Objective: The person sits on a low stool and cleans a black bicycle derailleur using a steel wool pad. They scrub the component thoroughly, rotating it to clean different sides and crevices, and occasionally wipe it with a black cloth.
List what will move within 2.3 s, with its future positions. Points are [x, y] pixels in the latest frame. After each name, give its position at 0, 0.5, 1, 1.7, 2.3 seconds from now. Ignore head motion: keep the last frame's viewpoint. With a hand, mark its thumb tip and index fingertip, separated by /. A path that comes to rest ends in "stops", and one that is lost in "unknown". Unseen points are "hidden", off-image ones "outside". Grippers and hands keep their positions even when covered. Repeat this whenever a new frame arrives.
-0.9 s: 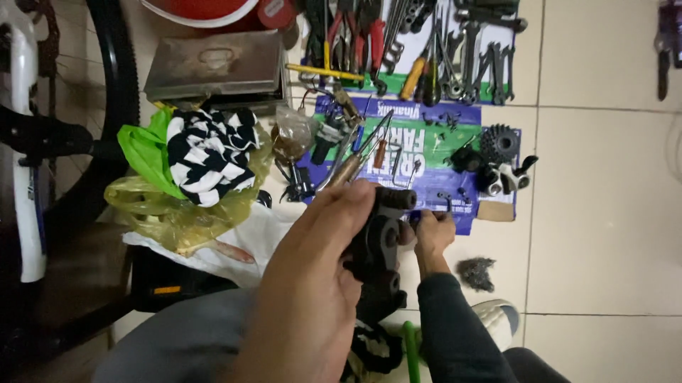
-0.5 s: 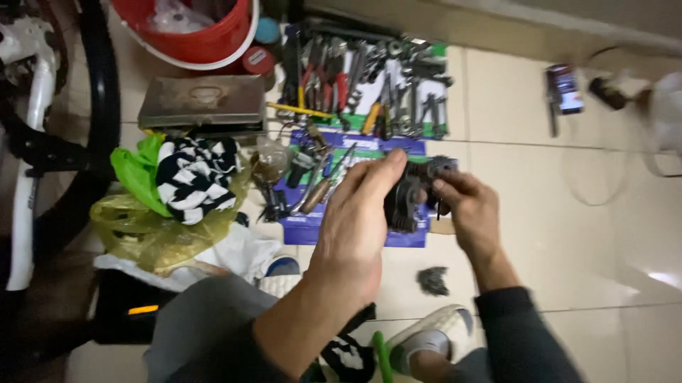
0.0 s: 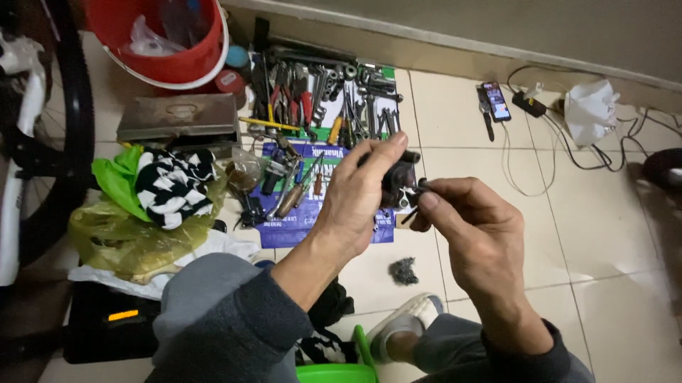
left hand: [400, 139]/[398, 164] [405, 140]/[401, 161] [414, 150]/[402, 155] [413, 155]/[406, 166] [413, 159]/[404, 175]
right hand: [425, 202]/[426, 189] [423, 197]/[424, 194] [424, 200]/[425, 195] [431, 203]/[434, 208] [427, 210]/[427, 210]

